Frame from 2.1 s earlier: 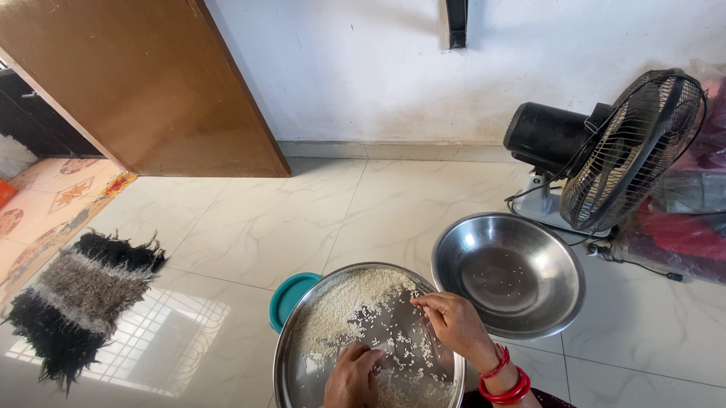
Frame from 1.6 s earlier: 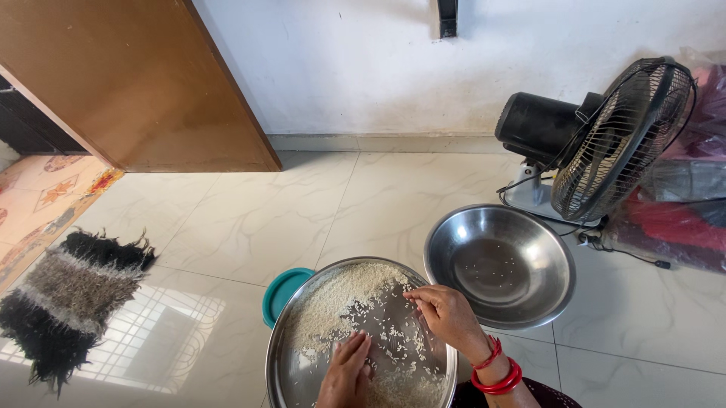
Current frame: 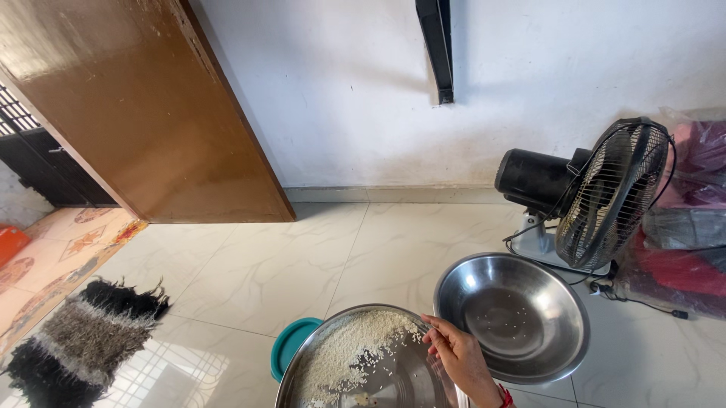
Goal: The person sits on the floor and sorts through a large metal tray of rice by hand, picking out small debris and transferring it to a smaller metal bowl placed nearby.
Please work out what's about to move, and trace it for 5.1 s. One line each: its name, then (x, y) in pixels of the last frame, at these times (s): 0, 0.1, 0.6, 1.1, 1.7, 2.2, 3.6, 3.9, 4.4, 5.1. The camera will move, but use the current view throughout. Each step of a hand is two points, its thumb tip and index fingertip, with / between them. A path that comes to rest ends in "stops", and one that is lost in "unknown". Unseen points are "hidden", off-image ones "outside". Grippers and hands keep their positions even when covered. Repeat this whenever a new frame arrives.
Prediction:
left hand: outside (394, 388)/(400, 385) (404, 361)/(408, 352) (382, 387)/(395, 378) (409, 407)/(417, 387) (397, 402)/(404, 393) (381, 388)/(392, 390) (380, 407)/(387, 393) outside outside
right hand: (431, 334)/(424, 316) (431, 334)/(424, 316) (429, 336)/(421, 314) (429, 337)/(422, 317) (428, 337)/(423, 316) (427, 337)/(422, 317) (427, 338)/(419, 328) stops

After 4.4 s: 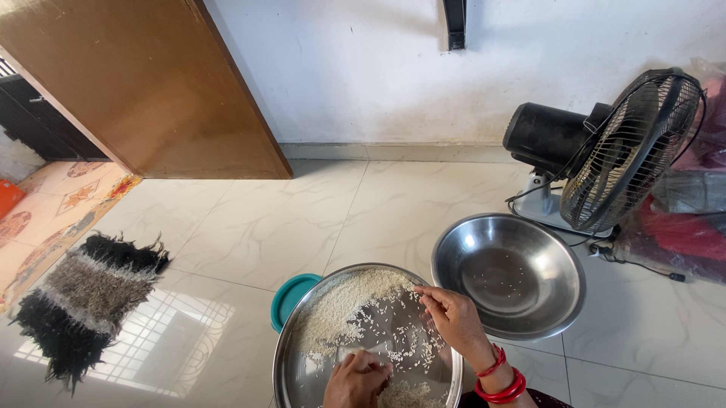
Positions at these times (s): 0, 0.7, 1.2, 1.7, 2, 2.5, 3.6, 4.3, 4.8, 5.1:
left hand: (383, 380)/(391, 373) (374, 371)/(384, 368) (381, 370)/(388, 353) (397, 370)/(398, 349) (425, 375)/(417, 344) (451, 369)/(446, 329) (389, 323)/(397, 322) (365, 341)/(385, 323) (420, 357)/(407, 320) (381, 323)/(381, 304)

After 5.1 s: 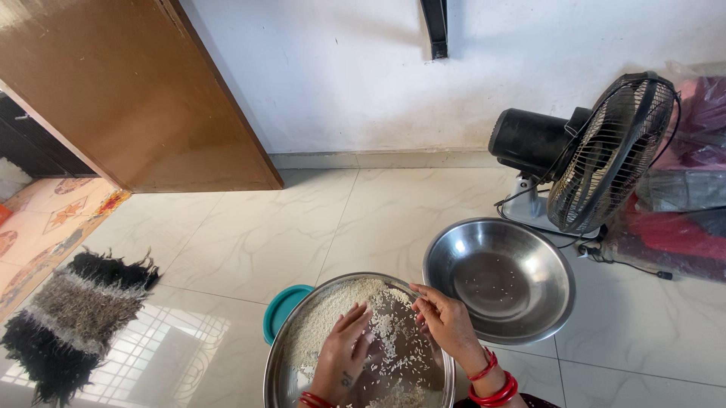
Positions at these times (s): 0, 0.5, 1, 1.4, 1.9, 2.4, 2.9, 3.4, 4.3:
left hand: (371, 333)/(371, 313) (359, 366)/(368, 360) (365, 376)/(369, 367) (381, 380)/(384, 377) (384, 373)/(386, 378) (385, 377)/(385, 384) (385, 377)/(383, 378) (412, 311)/(410, 312) (364, 336)/(370, 337)
right hand: (419, 303)/(413, 286) (418, 304)/(412, 286) (418, 304)/(412, 287) (417, 304)/(411, 288) (418, 304)/(412, 287) (417, 305)/(411, 288) (417, 305)/(411, 288) (438, 291)/(412, 290) (478, 269)/(477, 264)

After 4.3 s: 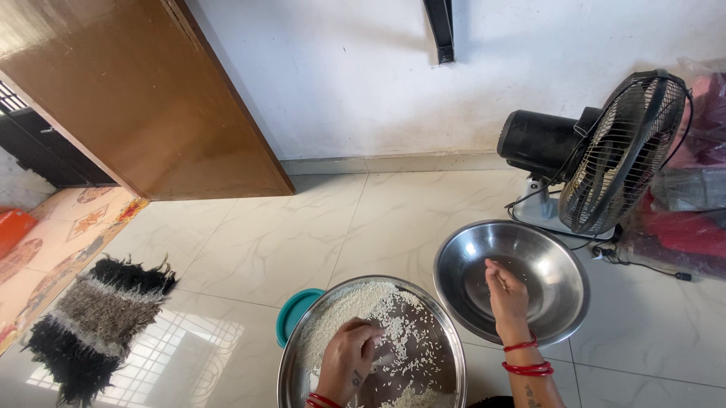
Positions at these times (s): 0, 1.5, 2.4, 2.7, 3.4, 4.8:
left hand: (375, 338)/(381, 339) (373, 370)/(375, 370) (356, 362)/(368, 357) (369, 372)/(375, 367) (380, 363)/(378, 365) (389, 340)/(393, 347)
right hand: (489, 271)/(487, 265) (421, 315)/(413, 307) (421, 314)/(413, 307) (421, 314)/(413, 306) (421, 313)/(413, 307) (476, 274)/(479, 254)

